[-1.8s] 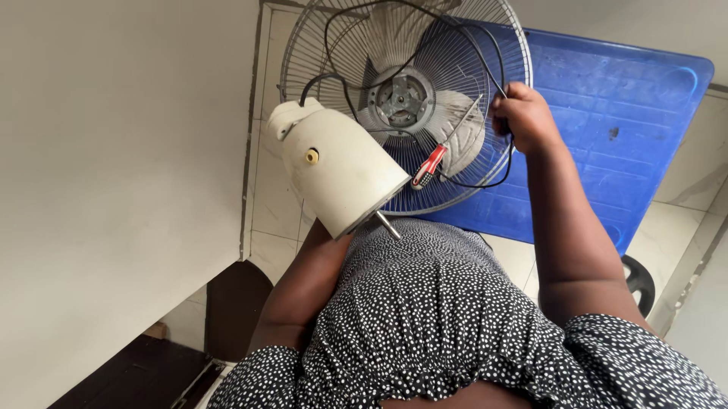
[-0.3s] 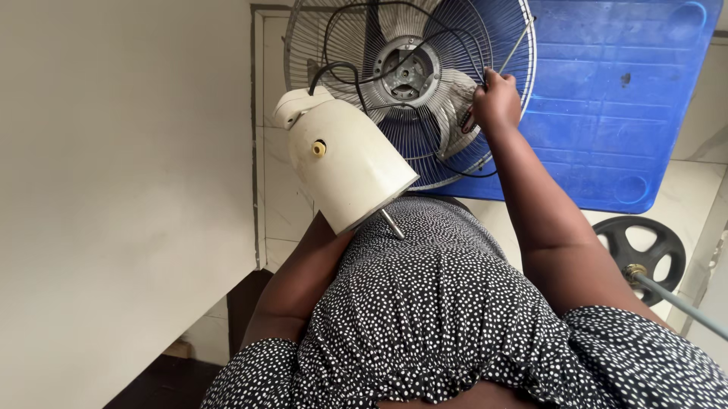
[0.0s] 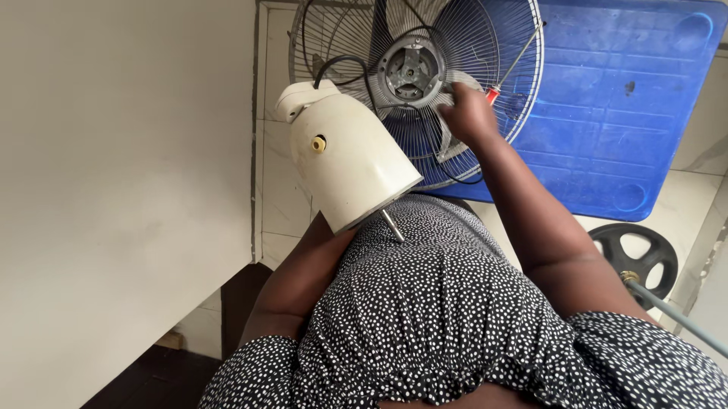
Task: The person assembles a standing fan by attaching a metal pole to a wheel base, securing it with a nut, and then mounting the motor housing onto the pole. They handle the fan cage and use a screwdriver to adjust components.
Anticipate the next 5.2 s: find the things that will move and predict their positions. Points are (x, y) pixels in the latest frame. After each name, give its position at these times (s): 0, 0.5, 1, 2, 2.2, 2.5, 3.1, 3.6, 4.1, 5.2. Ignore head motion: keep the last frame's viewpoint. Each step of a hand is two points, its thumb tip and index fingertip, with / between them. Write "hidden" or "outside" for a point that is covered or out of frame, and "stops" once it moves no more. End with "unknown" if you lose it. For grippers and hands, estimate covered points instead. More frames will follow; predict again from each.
cream fan motor housing with black cord: (350, 159) (361, 165) (360, 166) (565, 241) outside outside outside outside outside hidden
left hand: (350, 147)/(377, 138) (348, 152)/(378, 142) (349, 143)/(383, 137) (548, 178)/(624, 201) (697, 185)/outside outside outside outside outside unknown
right hand: (436, 107)/(442, 79) (409, 108)/(417, 110) (450, 115)/(449, 118) (665, 265)/(666, 211) outside outside outside outside outside unknown

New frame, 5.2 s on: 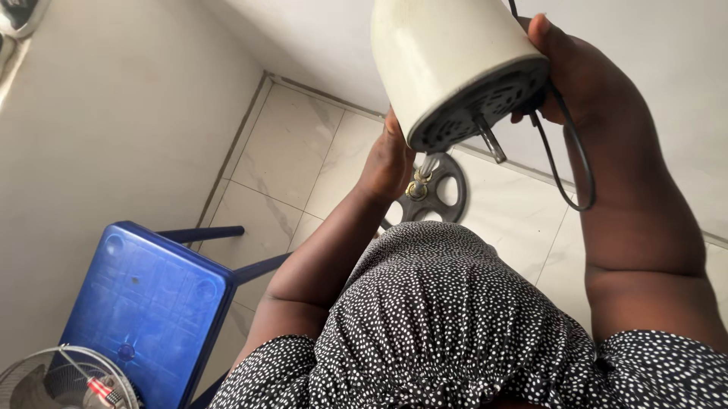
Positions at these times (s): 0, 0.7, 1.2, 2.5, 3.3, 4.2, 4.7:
cream fan motor housing with black cord: (455, 59) (439, 85) (437, 83) (453, 84) (444, 94) (446, 76) (432, 82)
left hand: (388, 125)/(417, 91) (401, 169)/(399, 118) (415, 173)/(393, 114) (392, 144)/(416, 96) (368, 116)/(419, 95) (430, 70)/(449, 59) (387, 99)/(418, 75)
right hand: (544, 23)/(493, 76) (529, 61)/(469, 72) (518, 47)/(466, 50) (532, 78)/(475, 57) (526, 48)/(511, 85) (518, 81)/(480, 61) (511, 43)/(482, 75)

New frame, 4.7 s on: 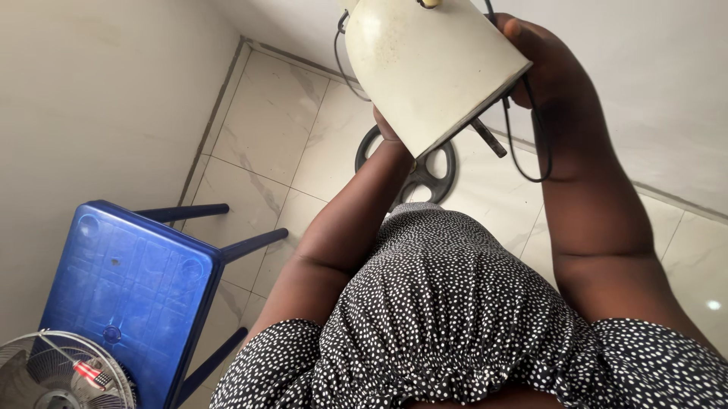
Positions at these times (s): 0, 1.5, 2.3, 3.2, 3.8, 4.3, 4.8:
cream fan motor housing with black cord: (432, 66) (433, 82) (446, 91) (451, 91) (470, 100) (473, 96) (457, 83)
left hand: (383, 82)/(416, 57) (406, 139)/(411, 147) (428, 176)/(430, 168) (335, 111)/(337, 62) (443, 181)/(443, 108) (422, 163)/(436, 103) (421, 151)/(416, 83)
right hand: (520, 28)/(486, 61) (465, 74)/(453, 53) (479, 89)/(452, 62) (474, 56)/(444, 42) (472, 62)/(439, 56) (457, 61)/(421, 62) (483, 124)/(500, 27)

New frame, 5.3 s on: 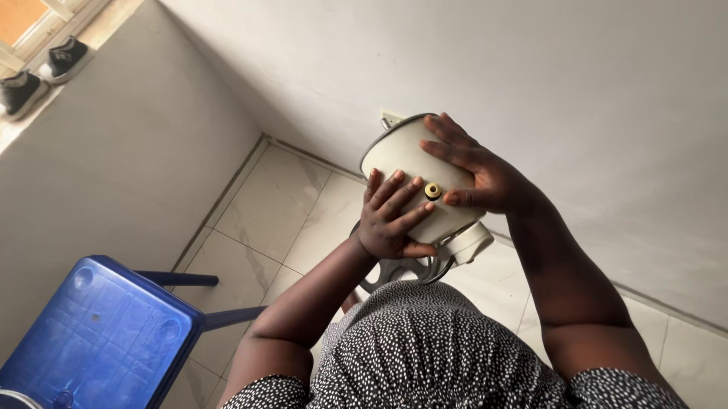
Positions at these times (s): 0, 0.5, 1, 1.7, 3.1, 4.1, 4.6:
cream fan motor housing with black cord: (425, 182) (428, 179) (424, 174) (442, 174) (433, 146) (400, 163) (392, 154)
left hand: (438, 256)/(433, 200) (459, 247)/(448, 198) (463, 246)/(448, 195) (386, 193)/(363, 148) (430, 235)/(434, 218) (476, 244)/(471, 198) (433, 255)/(438, 239)
right hand: (445, 202)/(425, 147) (463, 179)/(458, 145) (450, 252)/(476, 196) (512, 213)/(517, 180) (452, 81)/(459, 83) (463, 164)/(437, 127) (438, 221)/(456, 145)

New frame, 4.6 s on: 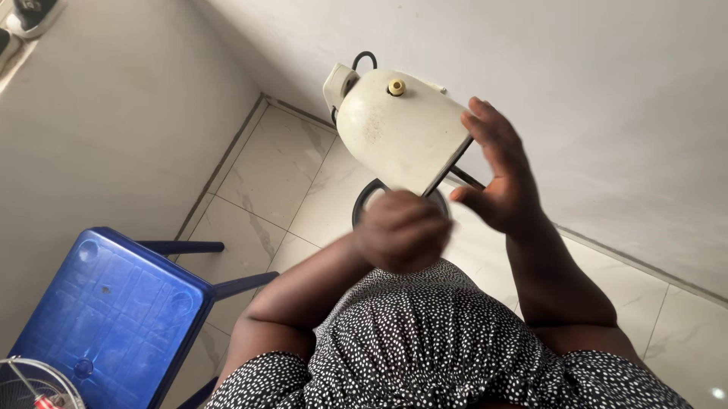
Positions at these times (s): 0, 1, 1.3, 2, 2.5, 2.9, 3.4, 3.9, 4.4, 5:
cream fan motor housing with black cord: (400, 125) (436, 137) (434, 143) (445, 141) (461, 152) (461, 157) (463, 159) (477, 140) (487, 140) (476, 124)
left hand: (443, 237)/(448, 219) (376, 134)/(347, 108) (384, 158)/(354, 137) (419, 243)/(403, 199) (424, 264)/(406, 195) (433, 237)/(454, 229) (430, 226)/(413, 130) (400, 171)/(395, 136) (417, 116)/(415, 102) (418, 175)/(400, 142)
right hand: (449, 201)/(474, 114) (484, 181)/(501, 97) (458, 172)/(476, 124) (489, 122)/(477, 100) (450, 252)/(456, 170) (534, 191)/(503, 170) (501, 247)/(520, 191) (538, 184)/(567, 138) (564, 141)/(577, 93) (543, 59)/(545, 67)

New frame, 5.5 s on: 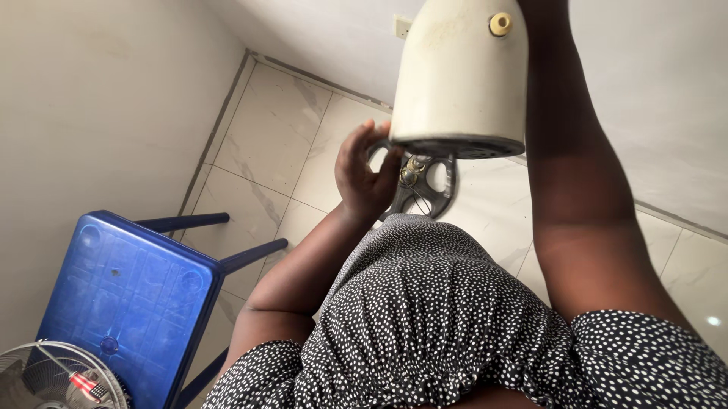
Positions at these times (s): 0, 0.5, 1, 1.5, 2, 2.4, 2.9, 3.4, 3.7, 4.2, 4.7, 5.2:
cream fan motor housing with black cord: (461, 74) (456, 74) (456, 75) (450, 83) (445, 84) (433, 86) (439, 81) (433, 108) (448, 85) (442, 89) (437, 90) (460, 79)
left hand: (402, 148)/(379, 128) (407, 164)/(393, 113) (391, 137)/(379, 74) (419, 149)/(415, 134) (414, 163)/(421, 154) (424, 158)/(428, 152) (422, 150)/(423, 135) (441, 172)/(433, 145) (425, 158)/(427, 142) (435, 157)/(436, 140) (435, 157)/(436, 143) (426, 147)/(432, 135)

